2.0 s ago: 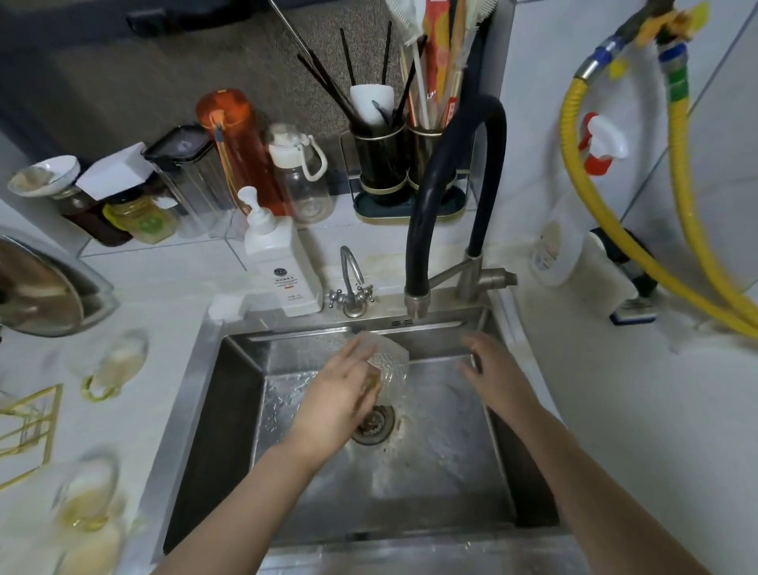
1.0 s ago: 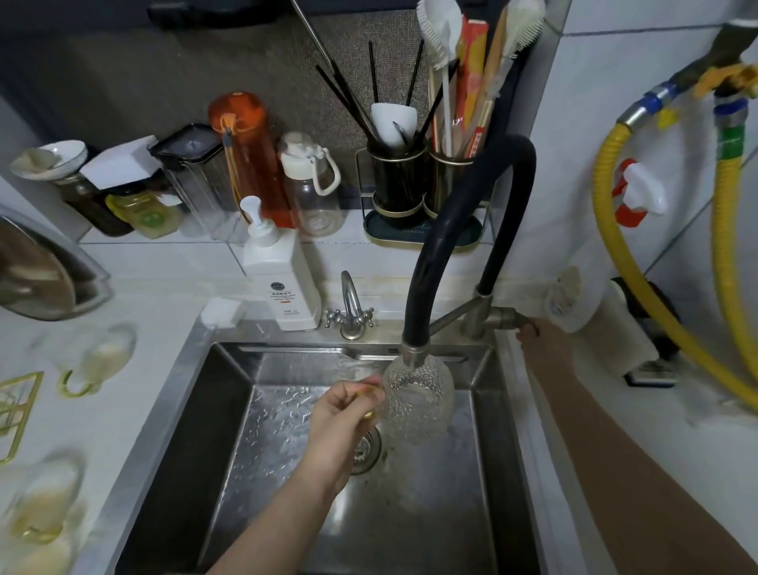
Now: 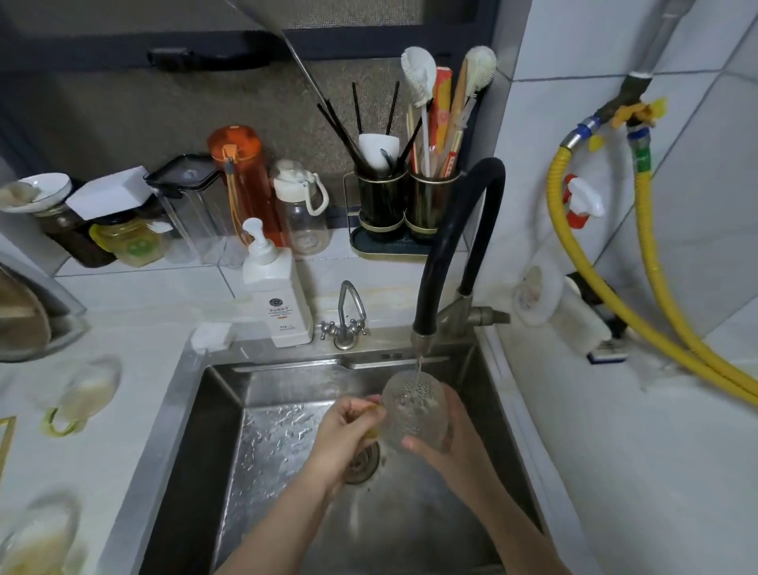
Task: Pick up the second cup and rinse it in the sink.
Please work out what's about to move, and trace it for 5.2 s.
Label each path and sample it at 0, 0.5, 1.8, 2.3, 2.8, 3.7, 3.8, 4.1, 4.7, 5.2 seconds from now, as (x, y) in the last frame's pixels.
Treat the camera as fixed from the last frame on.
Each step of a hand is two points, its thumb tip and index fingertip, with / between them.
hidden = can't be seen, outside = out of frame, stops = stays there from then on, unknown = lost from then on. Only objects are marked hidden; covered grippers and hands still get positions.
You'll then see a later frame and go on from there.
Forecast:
textured glass cup with yellow handle: (413, 410) (412, 395) (415, 378) (411, 402) (397, 407) (411, 399) (405, 396) (419, 399) (413, 394) (423, 400)
left hand: (383, 413)/(378, 412) (386, 400)/(383, 377) (387, 383)/(388, 369) (384, 402)/(385, 389) (391, 400)/(377, 381) (382, 383)/(376, 397) (380, 386)/(375, 395) (391, 401)/(386, 398) (385, 388)/(383, 389) (398, 397)/(396, 398)
right hand: (402, 443)/(417, 389) (390, 421)/(409, 375) (416, 380)/(421, 362) (406, 412)/(417, 384) (398, 391)/(416, 377) (413, 413)/(425, 382) (398, 419)/(410, 382) (415, 415)/(424, 387) (405, 406)/(417, 378) (422, 420)/(431, 385)

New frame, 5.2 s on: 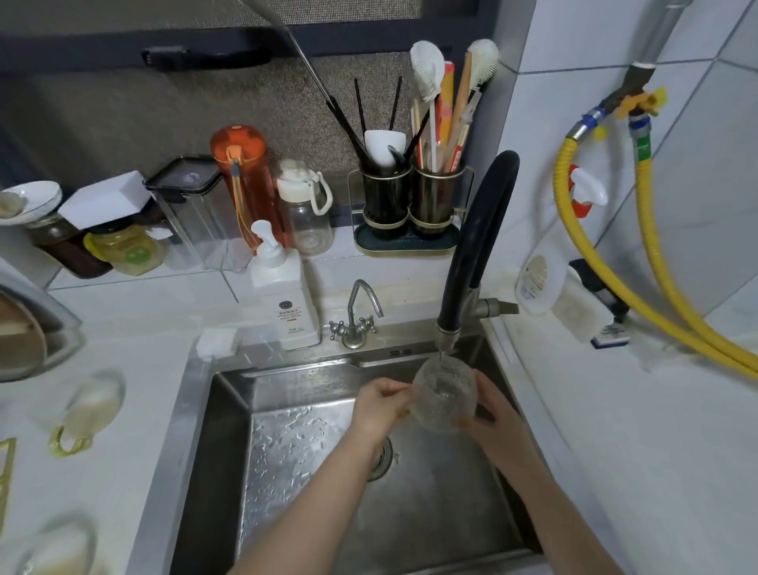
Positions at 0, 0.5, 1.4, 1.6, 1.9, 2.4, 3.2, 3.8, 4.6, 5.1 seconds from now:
textured glass cup with yellow handle: (444, 394) (420, 364) (420, 391) (427, 381) (431, 377) (424, 371) (428, 377) (416, 371) (433, 378) (427, 378)
left hand: (419, 392)/(416, 393) (401, 397)/(392, 391) (401, 381)/(392, 389) (413, 362)/(403, 372) (430, 363)/(400, 326) (410, 349)/(390, 328) (411, 349)/(418, 348) (414, 344)/(405, 337) (414, 347)/(419, 346) (408, 345)/(418, 348)
right hand: (445, 414)/(451, 378) (445, 351)/(438, 345) (426, 379)/(424, 351) (425, 387)/(414, 377) (432, 368)/(427, 371) (407, 386)/(398, 379) (416, 366)/(400, 371) (412, 383)/(404, 378) (417, 386)/(400, 370) (417, 407)/(399, 396)

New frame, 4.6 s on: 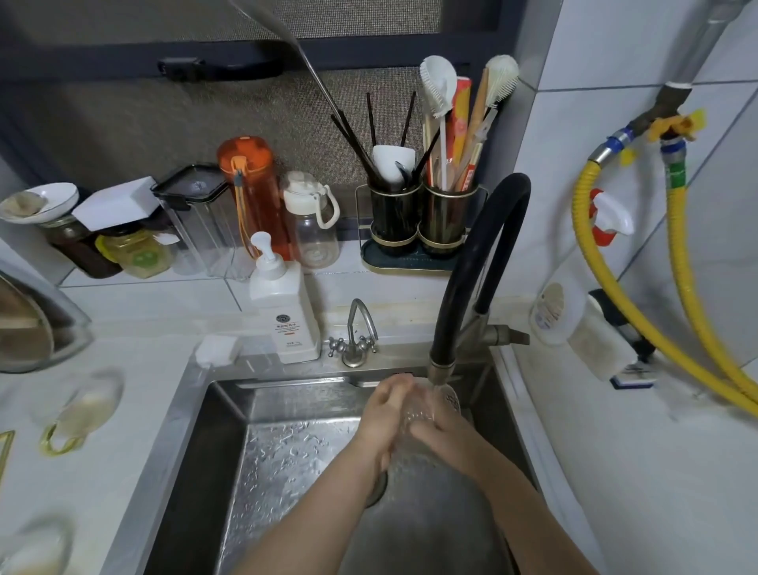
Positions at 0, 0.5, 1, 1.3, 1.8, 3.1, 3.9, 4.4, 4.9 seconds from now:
left hand: (410, 374)/(416, 373) (403, 371)/(413, 376) (420, 382)/(399, 352) (415, 364)/(395, 344) (413, 375)/(406, 363) (424, 396)/(414, 370) (425, 380)/(399, 357) (415, 372)/(402, 354) (415, 377)/(407, 363)
right hand: (408, 418)/(390, 399) (406, 442)/(389, 427) (429, 392)/(416, 396) (425, 389)/(414, 390) (420, 395)/(403, 401) (416, 390)/(407, 402) (407, 450)/(395, 415) (401, 448)/(398, 422) (404, 449)/(403, 436)

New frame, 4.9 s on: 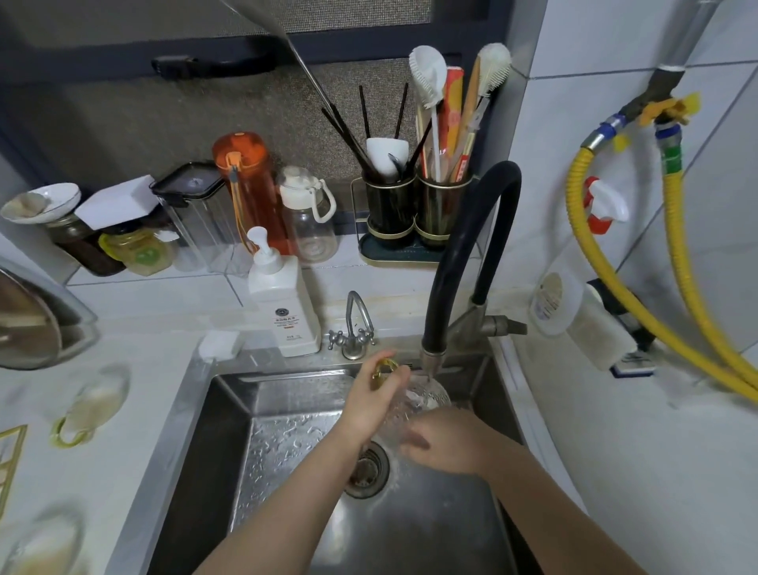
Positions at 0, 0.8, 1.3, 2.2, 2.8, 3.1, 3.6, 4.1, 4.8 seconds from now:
textured glass cup with yellow handle: (417, 404) (406, 414) (440, 415) (408, 405) (428, 410) (401, 409) (442, 401) (420, 395) (428, 393)
left hand: (411, 367)/(403, 354) (401, 366)/(375, 354) (414, 363)/(439, 382) (389, 360)/(409, 383) (430, 379)/(422, 360) (408, 368)/(399, 360) (439, 368)/(433, 370) (454, 414)/(398, 351) (457, 423)/(399, 343)
right hand: (399, 437)/(400, 425) (402, 393)/(403, 375) (441, 402)/(455, 380) (413, 373)/(409, 366) (427, 378)/(420, 370) (397, 393)/(395, 374) (438, 402)/(445, 372) (444, 416)/(436, 382) (487, 363)/(493, 330)

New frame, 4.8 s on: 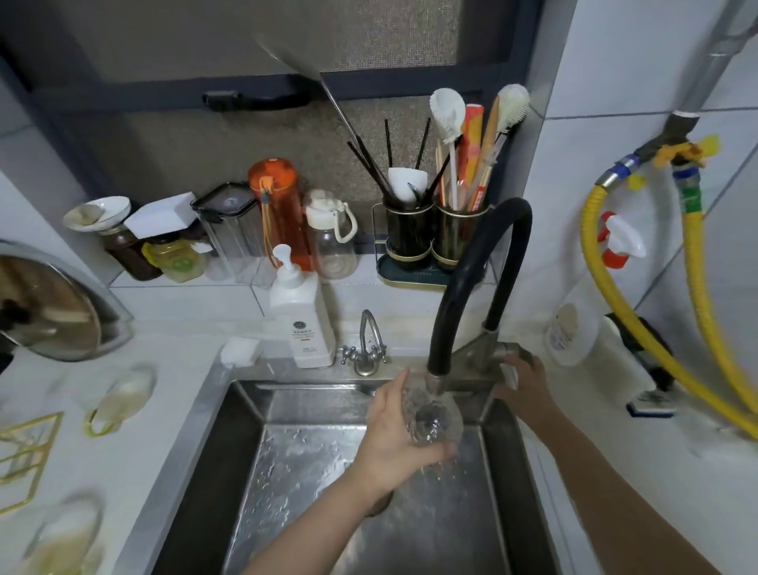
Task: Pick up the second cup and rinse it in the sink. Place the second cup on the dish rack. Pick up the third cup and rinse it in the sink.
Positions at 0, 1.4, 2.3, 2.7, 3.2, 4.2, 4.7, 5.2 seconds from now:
textured glass cup with yellow handle: (431, 415) (164, 529) outside outside outside outside stops
left hand: (458, 447)/(407, 363) outside/(87, 521) outside outside outside outside outside outside
right hand: (495, 390)/(503, 357) outside/(146, 550) outside outside outside outside outside outside

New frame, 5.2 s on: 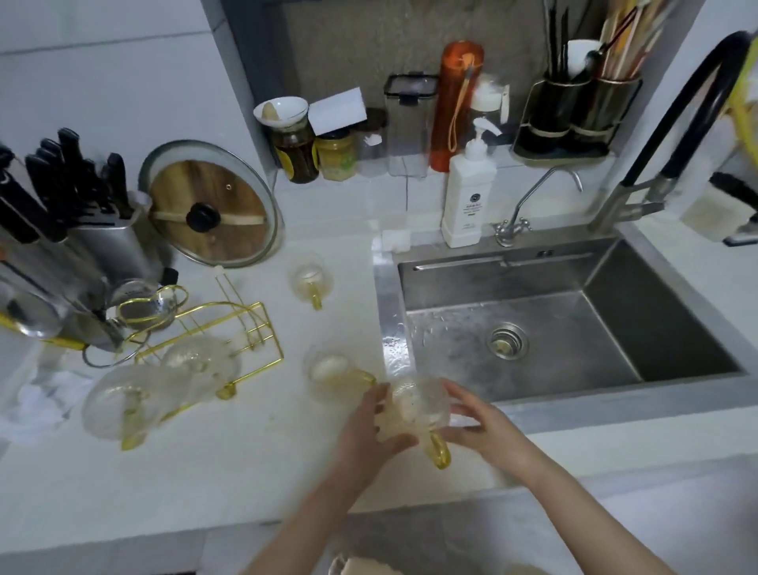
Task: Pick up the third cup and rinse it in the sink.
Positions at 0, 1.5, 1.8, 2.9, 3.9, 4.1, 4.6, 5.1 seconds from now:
textured glass cup with yellow handle: (415, 407) (592, 263) (599, 267) (620, 254) (631, 243) (626, 245) (641, 254) (639, 252)
metal faucet handle: (642, 210) (642, 210) (642, 210) (642, 210) (650, 203) (663, 196) stops
left hand: (418, 441)/(393, 387) (611, 284)/(582, 225) (610, 295)/(608, 237) (626, 240)/(603, 230) (634, 228)/(610, 222) (629, 232)/(607, 224) (636, 243)/(619, 245) (621, 245)/(616, 237)
right hand: (438, 434)/(434, 383) (633, 310)/(643, 276) (651, 300)/(646, 276) (664, 215)/(669, 214) (653, 216)/(645, 218) (650, 220)/(647, 228) (644, 265)/(643, 234) (645, 248)/(642, 236)

